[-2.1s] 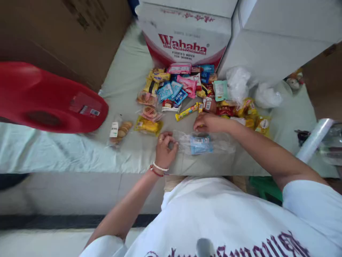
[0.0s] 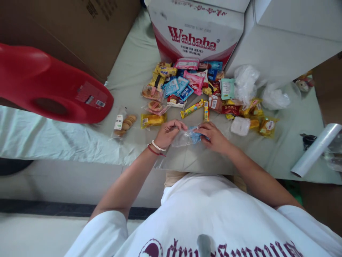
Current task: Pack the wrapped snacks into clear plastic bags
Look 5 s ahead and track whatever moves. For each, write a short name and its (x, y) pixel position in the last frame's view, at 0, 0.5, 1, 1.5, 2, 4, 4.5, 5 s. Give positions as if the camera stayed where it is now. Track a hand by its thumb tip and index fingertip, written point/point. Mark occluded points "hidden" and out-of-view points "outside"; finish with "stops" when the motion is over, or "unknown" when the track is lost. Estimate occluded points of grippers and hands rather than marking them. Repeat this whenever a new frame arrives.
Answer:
light blue snack packet: (195, 135) (200, 132) (199, 134) (198, 135) (201, 134) hidden (311, 81) (311, 81)
clear plastic wrap sheet: (188, 138) (202, 134) (199, 136) (196, 136) (206, 134) hidden (311, 81) (311, 81)
clear plastic wrap sheet: (245, 87) (245, 87) (245, 87) (245, 87) (245, 87) (245, 87) (245, 87) (265, 87)
left hand: (180, 130)/(179, 132) (191, 142)/(200, 136) (192, 144)/(201, 140) (187, 139)/(186, 139) (206, 145)/(208, 135) unknown
right hand: (202, 137)/(193, 133) (210, 127)/(208, 113) (207, 138)/(203, 138) (207, 137)/(194, 136) (220, 132)/(220, 127) unknown

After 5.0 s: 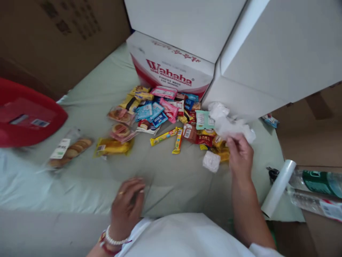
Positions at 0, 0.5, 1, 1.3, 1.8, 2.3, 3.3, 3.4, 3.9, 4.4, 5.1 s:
clear plastic wrap sheet: (231, 128) (196, 168) (181, 176) (188, 185) (191, 188) (185, 187) (184, 194) (182, 190) (174, 185) (171, 175) (162, 183)
left hand: (145, 189)/(147, 186) (177, 175)/(173, 179) (182, 171)/(180, 172) (182, 177)/(182, 178) (175, 177)/(175, 177) (150, 157)/(148, 162) (176, 190)/(163, 187) (174, 182)/(162, 187) (157, 172)/(159, 171) (159, 170)/(157, 170) (135, 165)/(136, 173)
right hand: (226, 139)/(223, 137) (198, 165)/(198, 166) (181, 180)/(179, 177) (192, 169)/(191, 171) (196, 170)/(192, 170) (192, 170)/(194, 168) (200, 172)/(204, 168) (199, 178)/(198, 176) (210, 181)/(213, 181) (177, 175)/(179, 176) (187, 142)/(187, 145)

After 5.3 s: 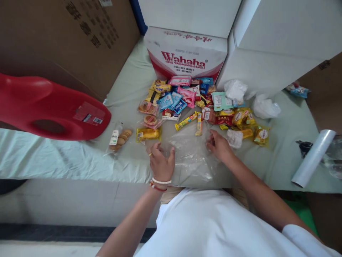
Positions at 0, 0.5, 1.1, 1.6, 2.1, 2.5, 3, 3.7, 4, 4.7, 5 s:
clear plastic wrap sheet: (192, 156) (193, 165) (197, 160) stops
pink wafer packet: (187, 96) (187, 96) (187, 96) (187, 96) (200, 110) (196, 151) (196, 151) hidden hidden hidden hidden
pink wafer packet: (180, 81) (180, 81) (180, 81) (180, 81) (180, 81) (180, 81) (182, 88) (193, 151) (192, 151) (199, 157) (198, 156)
left hand: (172, 148)/(164, 145) (187, 162)/(187, 154) (194, 163)/(204, 158) (193, 170)/(194, 151) (196, 173)/(189, 146) (196, 171)/(183, 144) (195, 170)/(184, 143) (191, 172)/(182, 143) (186, 167)/(180, 145) (180, 184)/(180, 164) (177, 184)/(184, 170)
right hand: (207, 143)/(208, 130) (194, 169)/(191, 156) (200, 161)/(194, 153) (215, 117)/(214, 117) (205, 107)/(206, 108) (194, 119)/(194, 117) (187, 88)/(189, 93) (199, 158)/(192, 144) (198, 158)/(190, 142) (219, 165)/(214, 165) (211, 153)/(209, 154)

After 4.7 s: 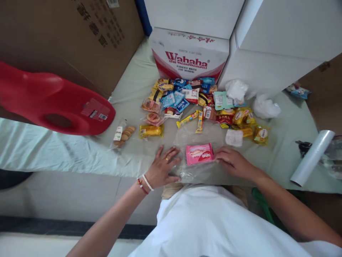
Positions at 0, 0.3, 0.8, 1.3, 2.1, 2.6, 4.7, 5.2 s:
clear plastic wrap sheet: (200, 156) (199, 157) (195, 148) (196, 146) (192, 152) (202, 149) hidden (299, 93)
pink wafer packet: (199, 153) (199, 153) (198, 148) (197, 148) (194, 150) (197, 149) hidden (299, 93)
left hand: (181, 180)/(181, 160) (178, 179)/(185, 166) (177, 148)/(174, 156) (180, 147)/(174, 135) (180, 147)/(178, 149) (200, 160)/(205, 153) unknown
right hand: (219, 161)/(214, 162) (211, 150)/(209, 151) (211, 145)/(217, 151) (195, 136)/(189, 133) (195, 161)/(186, 157) (215, 147)/(216, 146) unknown

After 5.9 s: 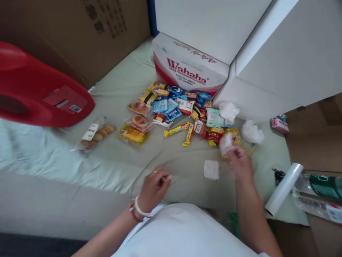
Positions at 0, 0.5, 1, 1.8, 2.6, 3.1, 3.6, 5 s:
clear plastic wrap sheet: (227, 145) (195, 165) (186, 165) (199, 177) (182, 167) (196, 158) (177, 166) (176, 175)
brown snack packet with barcode: (200, 128) (200, 128) (200, 128) (200, 128) (200, 128) (200, 128) (200, 128) (176, 168)
left hand: (171, 175)/(171, 177) (182, 161)/(179, 167) (172, 162)/(169, 167) (193, 174)/(190, 162) (195, 196)/(191, 183) (184, 156)/(183, 161) (151, 152)/(147, 151) (160, 173)/(159, 156)
right hand: (231, 146)/(231, 149) (209, 164)/(209, 164) (199, 165)/(200, 157) unknown

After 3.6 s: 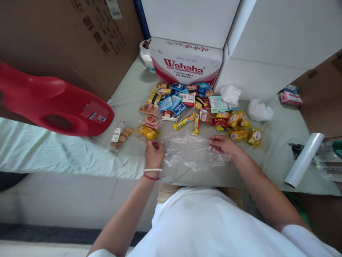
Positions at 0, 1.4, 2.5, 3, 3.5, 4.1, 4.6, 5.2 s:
clear plastic wrap sheet: (190, 151) (190, 159) (190, 159) (190, 159) (190, 159) (189, 155) (188, 150) (184, 149)
brown snack packet with barcode: (206, 117) (189, 153) (188, 153) (183, 152) (192, 152) (192, 150) (191, 149) (187, 149)
left hand: (165, 143)/(161, 143) (176, 160)/(173, 146) (188, 160)/(192, 147) (183, 166)/(179, 145) (167, 165)/(172, 161) (174, 166)/(171, 162) (165, 152)/(165, 148) (172, 147)/(171, 147)
right hand: (208, 142)/(210, 142) (197, 157)/(188, 155) (218, 180)/(211, 180) (184, 156)/(178, 144) (199, 168)/(195, 151) (203, 146)/(206, 151) (202, 137)/(201, 132) (182, 142)/(182, 144)

